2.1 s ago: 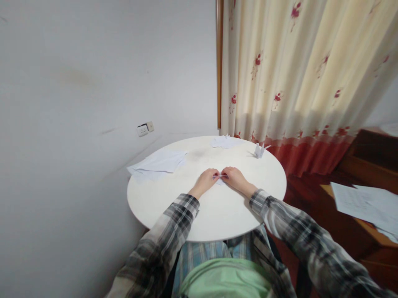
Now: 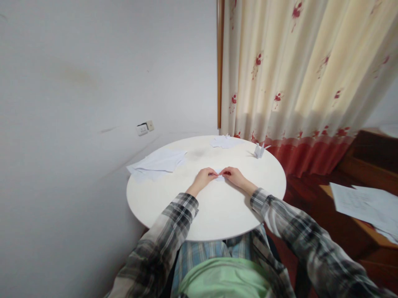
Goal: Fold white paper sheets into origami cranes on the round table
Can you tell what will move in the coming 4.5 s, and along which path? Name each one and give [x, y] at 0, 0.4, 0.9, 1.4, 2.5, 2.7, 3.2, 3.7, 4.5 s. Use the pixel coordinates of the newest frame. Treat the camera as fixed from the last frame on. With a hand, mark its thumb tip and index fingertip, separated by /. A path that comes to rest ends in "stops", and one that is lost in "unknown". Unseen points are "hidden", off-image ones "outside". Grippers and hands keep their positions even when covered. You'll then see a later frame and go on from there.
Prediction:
partly folded white origami paper: [220, 176] [220, 177] [219, 175] [218, 174] [220, 172] [219, 173] [214, 163] [218, 171] [219, 177]
left hand: [217, 177]/[218, 177] [217, 175]/[218, 175] [216, 174]/[216, 175] [214, 174]/[214, 174] [216, 175]/[217, 173] [213, 174]/[216, 172] [211, 166]/[212, 164] [216, 172]/[215, 166] [212, 175]/[219, 175]
right hand: [224, 175]/[220, 175] [224, 175]/[220, 175] [225, 175]/[223, 174] [226, 173]/[226, 172] [228, 173]/[225, 171] [231, 166]/[228, 163] [233, 162]/[231, 164] [225, 171]/[225, 171] [226, 172]/[225, 174]

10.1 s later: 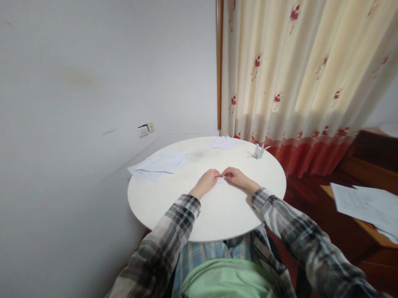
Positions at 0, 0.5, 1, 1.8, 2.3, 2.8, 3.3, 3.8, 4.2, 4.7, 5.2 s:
left hand: [219, 177]/[223, 178] [222, 179]/[223, 178] [219, 175]/[220, 176] [218, 175]/[218, 176] [219, 175]/[222, 174] [220, 177]/[222, 177] [220, 179]/[223, 177] [220, 178]/[222, 177] [220, 179]/[223, 176] [217, 177]/[220, 170] [217, 173]/[215, 169]
right hand: [225, 178]/[221, 177] [225, 177]/[224, 177] [224, 175]/[224, 177] [224, 173]/[224, 175] [224, 173]/[224, 174] [224, 174]/[224, 175] [224, 174]/[223, 173] [231, 171]/[229, 169] [230, 170]/[226, 164] [217, 179]/[219, 170] unknown

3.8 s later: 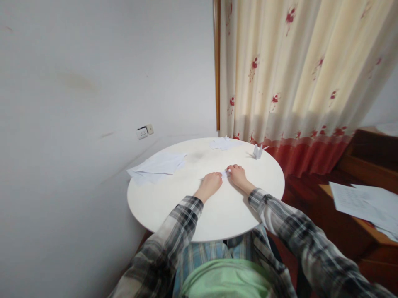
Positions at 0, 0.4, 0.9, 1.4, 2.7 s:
left hand: [220, 179]/[221, 178] [220, 180]/[223, 177] [217, 179]/[220, 171] [216, 174]/[214, 171] [212, 175]/[207, 170]
right hand: [231, 172]/[228, 170] [229, 171]/[225, 165] [217, 180]/[219, 171] unknown

